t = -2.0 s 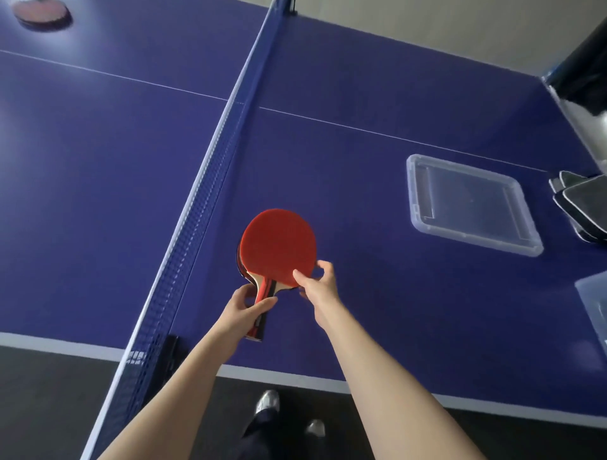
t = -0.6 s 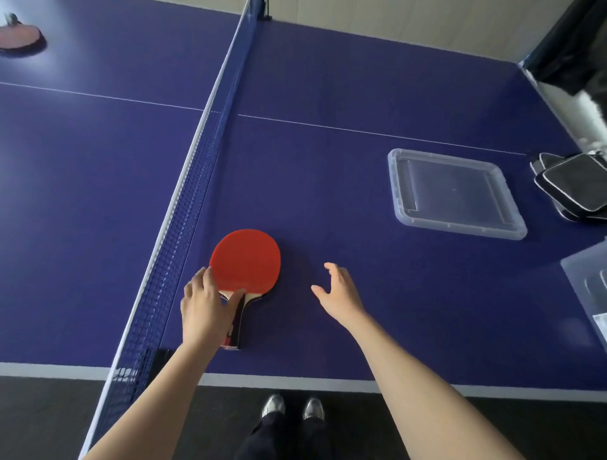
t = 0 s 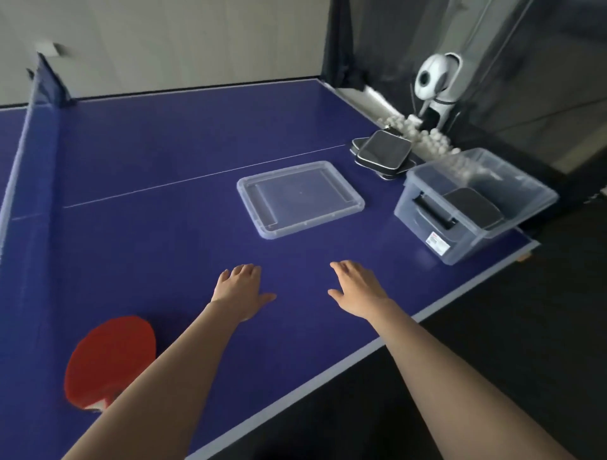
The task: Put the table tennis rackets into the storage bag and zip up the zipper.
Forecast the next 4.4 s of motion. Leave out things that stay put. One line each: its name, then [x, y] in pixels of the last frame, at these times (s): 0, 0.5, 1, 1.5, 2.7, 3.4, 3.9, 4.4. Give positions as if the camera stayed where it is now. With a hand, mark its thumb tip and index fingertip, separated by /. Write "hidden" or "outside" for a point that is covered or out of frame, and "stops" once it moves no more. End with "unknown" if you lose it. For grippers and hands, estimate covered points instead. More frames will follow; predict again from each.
gray zippered racket bag with white piping: [384, 150] [384, 150] [384, 150] [384, 150] [384, 150] [384, 155] [402, 138] [425, 134]
left hand: [276, 290]/[259, 265] [460, 257]/[431, 228] [485, 225]/[457, 207] [455, 170]/[431, 162] [393, 153]/[370, 164] [377, 162]/[364, 169] [390, 144]/[373, 146] [416, 148]/[401, 143]
right hand: [329, 286]/[333, 259] [520, 278]/[525, 252] [537, 243]/[542, 221] [505, 184]/[506, 169] [434, 141]/[431, 135] [401, 145]/[403, 143] [422, 132]/[426, 130] [443, 126]/[447, 121]

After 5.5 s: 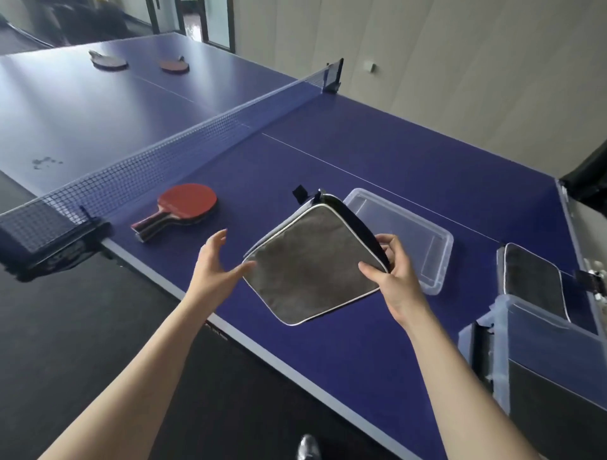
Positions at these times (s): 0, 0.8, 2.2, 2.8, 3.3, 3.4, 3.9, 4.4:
gray zippered racket bag with white piping: [315, 262] [297, 209] [273, 177] [276, 176] [285, 181] [286, 183] [293, 210] [301, 213]
left hand: [257, 261]/[231, 228] [301, 200]/[292, 183] [265, 144]/[265, 143] [257, 157]/[248, 162] [261, 171]/[251, 181] [263, 172]/[254, 181] [273, 186]/[271, 190] [302, 200]/[292, 200]
right hand: [356, 265]/[366, 243] [317, 165]/[313, 163] [327, 188]/[323, 189] [311, 228]/[307, 227] [276, 233]/[274, 234] [272, 233]/[271, 234] [333, 217]/[323, 226] [316, 222]/[307, 234]

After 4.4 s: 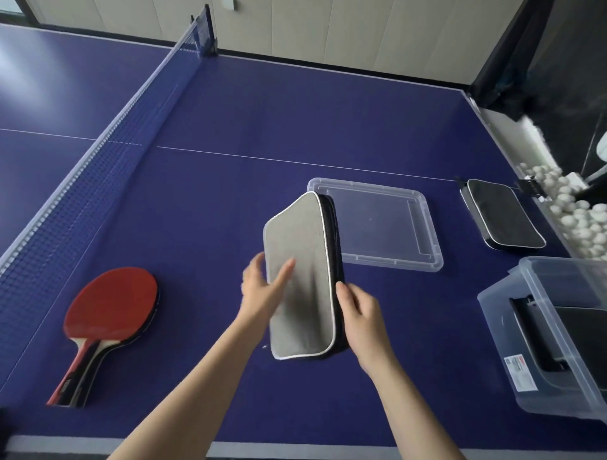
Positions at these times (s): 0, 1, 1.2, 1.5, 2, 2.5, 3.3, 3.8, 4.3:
stacked pair of red table tennis rackets: [107, 317] [107, 317] [107, 317] [107, 317] [107, 317] [107, 317] [107, 315] [163, 299] [323, 309]
gray zippered racket bag with white piping: [303, 277] [295, 312] [296, 324] [296, 323] [293, 324] [290, 328] stops
left hand: [299, 263]/[273, 254] [211, 316]/[214, 304] [216, 326]/[216, 315] [230, 324]/[211, 301] [273, 353]/[255, 307] [206, 326]/[200, 303] [94, 317]/[84, 310] [151, 301]/[142, 292] [298, 317]/[289, 306]
right hand: [334, 288]/[331, 309] [386, 322]/[380, 337] [384, 331]/[384, 349] [376, 340]/[382, 331] [334, 352]/[334, 319] [300, 327]/[317, 303] [135, 319]/[151, 311] [202, 305]/[215, 292] [349, 319]/[355, 307]

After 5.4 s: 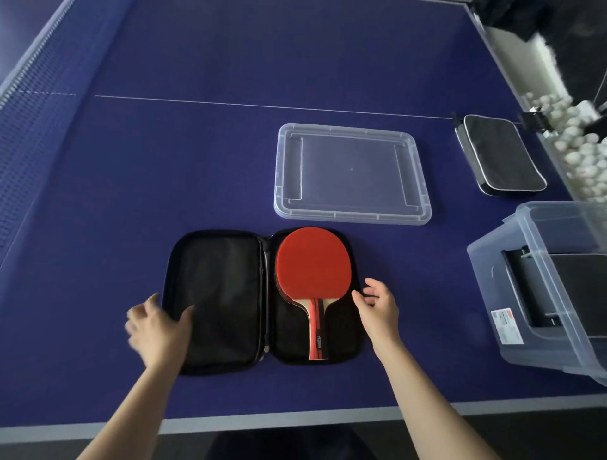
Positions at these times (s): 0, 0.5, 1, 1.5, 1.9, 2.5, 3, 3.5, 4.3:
gray zippered racket bag with white piping: [264, 300] [277, 300] [319, 295] [320, 296] [325, 295] [294, 248] [271, 229] [260, 238] [247, 256]
left hand: [192, 311]/[162, 305] [247, 342]/[243, 301] [270, 295]/[253, 287] [302, 280]/[281, 283] [308, 280]/[288, 275] [276, 243]/[254, 254] [257, 224]/[230, 240] [236, 228]/[214, 233] [215, 253]/[198, 226]
right hand: [354, 292]/[364, 280] [251, 275]/[262, 290] [354, 289]/[356, 291] [355, 291]/[361, 277] [359, 286]/[365, 272] [279, 331]/[301, 335] [293, 315]/[299, 319] [328, 305]/[334, 310] [331, 255]/[336, 256]

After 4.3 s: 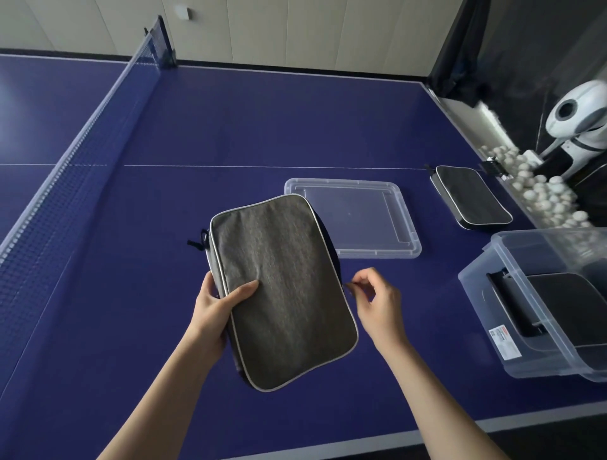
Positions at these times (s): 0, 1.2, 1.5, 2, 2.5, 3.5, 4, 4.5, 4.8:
gray zippered racket bag with white piping: [282, 289] [248, 334] [249, 332] [254, 303] [336, 307] outside outside outside [598, 300]
left hand: [260, 287]/[239, 267] [253, 332]/[259, 283] [252, 325]/[247, 284] [230, 296]/[227, 265] [316, 292]/[318, 263] outside/[590, 298] [597, 234]/[576, 232] [569, 311]/[537, 287] [552, 316]/[514, 298]
right hand: [350, 284]/[354, 285] [301, 256]/[300, 256] [299, 255]/[301, 235] [294, 288]/[300, 273] [377, 301]/[386, 288] outside outside outside outside/[605, 290]

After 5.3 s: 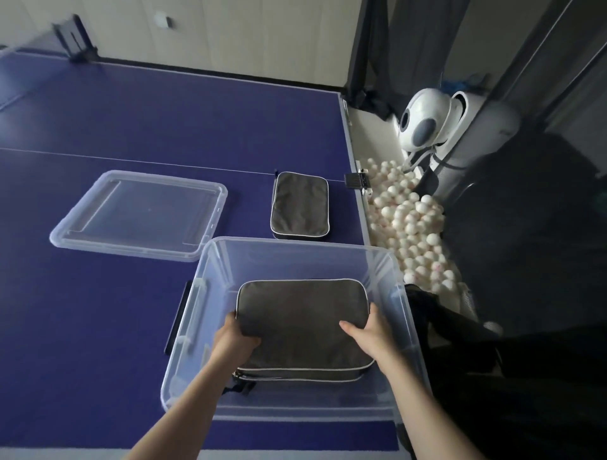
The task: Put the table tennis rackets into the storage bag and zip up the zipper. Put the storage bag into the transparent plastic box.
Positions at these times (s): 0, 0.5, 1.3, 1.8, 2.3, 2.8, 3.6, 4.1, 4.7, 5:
left hand: [258, 338]/[241, 313] [190, 279]/[172, 257] outside outside unknown
right hand: [340, 321]/[364, 304] [246, 264]/[257, 237] outside outside outside unknown

